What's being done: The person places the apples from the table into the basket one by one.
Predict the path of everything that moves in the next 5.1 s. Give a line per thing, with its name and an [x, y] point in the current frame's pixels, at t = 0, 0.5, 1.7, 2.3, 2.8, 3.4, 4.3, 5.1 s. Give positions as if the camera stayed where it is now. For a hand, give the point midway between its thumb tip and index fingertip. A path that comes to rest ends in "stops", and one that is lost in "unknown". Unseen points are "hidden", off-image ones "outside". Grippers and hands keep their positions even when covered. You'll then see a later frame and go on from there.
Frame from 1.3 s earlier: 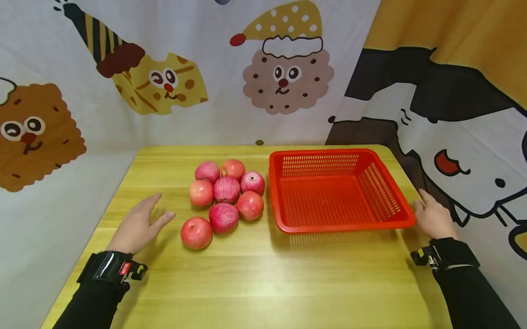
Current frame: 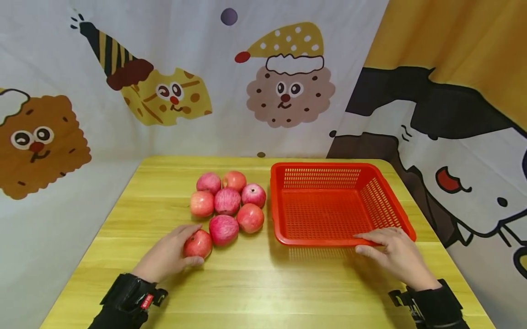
orange-red apple: [197, 245] [197, 245] [189, 239] [190, 233] [193, 229] [200, 226] [207, 224] [236, 216]
left hand: [203, 244] [203, 244] [194, 238] [195, 232] [198, 228] [204, 224] [212, 223] [243, 217]
right hand: [359, 246] [357, 246] [357, 246] [357, 246] [357, 247] [357, 245] [370, 246] [368, 245]

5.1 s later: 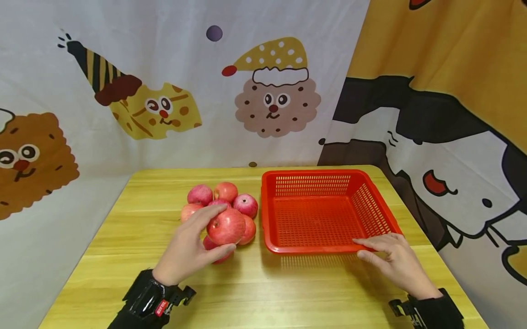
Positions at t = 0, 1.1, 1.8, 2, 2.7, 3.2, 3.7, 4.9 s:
orange-red apple: [226, 227] [276, 226] [287, 227] [287, 227] [288, 231] [289, 234] stops
left hand: [232, 227] [284, 227] [295, 227] [296, 227] [297, 233] [302, 234] [298, 227] [228, 253]

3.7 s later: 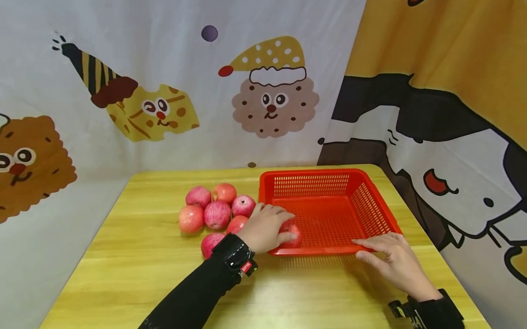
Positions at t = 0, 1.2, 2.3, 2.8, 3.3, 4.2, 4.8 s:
left hand: [296, 228] [226, 255] [221, 256] [218, 255] [222, 257] [222, 255] [222, 251]

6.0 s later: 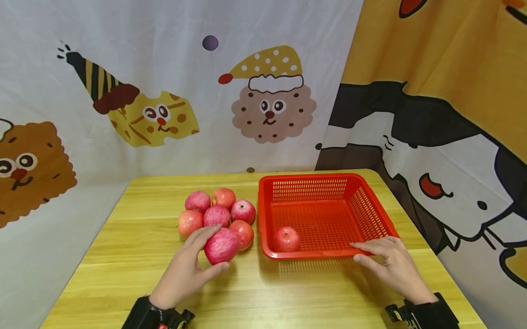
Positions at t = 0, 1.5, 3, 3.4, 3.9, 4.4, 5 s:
dark pink apple: [221, 246] [310, 236] [320, 237] [315, 233] stops
left hand: [226, 246] [320, 242] [333, 253] [280, 218] [250, 240] stops

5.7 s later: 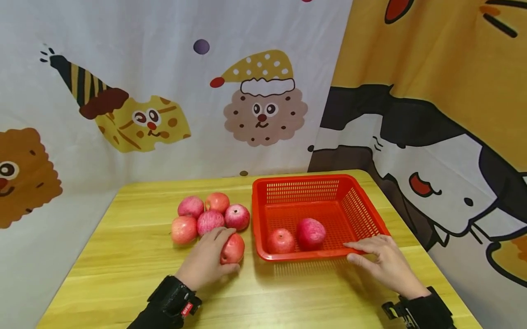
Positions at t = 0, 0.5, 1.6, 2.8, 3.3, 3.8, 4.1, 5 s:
orange-red apple: [231, 249] [233, 227] [273, 208] [280, 216] [285, 206] stops
streaked pink apple: [210, 223] [210, 223] [210, 223] [210, 223] [210, 223] [210, 223] [214, 229] [215, 242]
left hand: [237, 249] [240, 227] [279, 209] [282, 216] [266, 207] [220, 221] [223, 230] [222, 243]

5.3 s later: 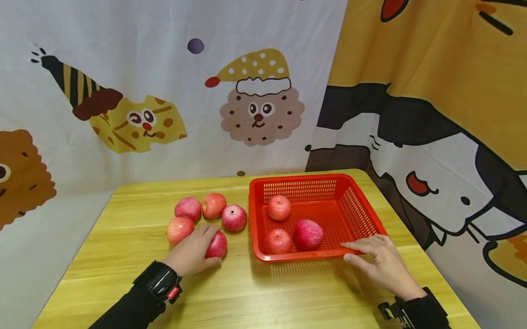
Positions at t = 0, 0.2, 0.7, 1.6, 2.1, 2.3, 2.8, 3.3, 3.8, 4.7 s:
streaked pink apple: [213, 244] [216, 242] [232, 225] [271, 213] [272, 216] stops
left hand: [220, 244] [224, 239] [238, 227] [280, 214] [282, 215] [281, 216] [281, 216] [281, 216] [281, 218] [200, 223]

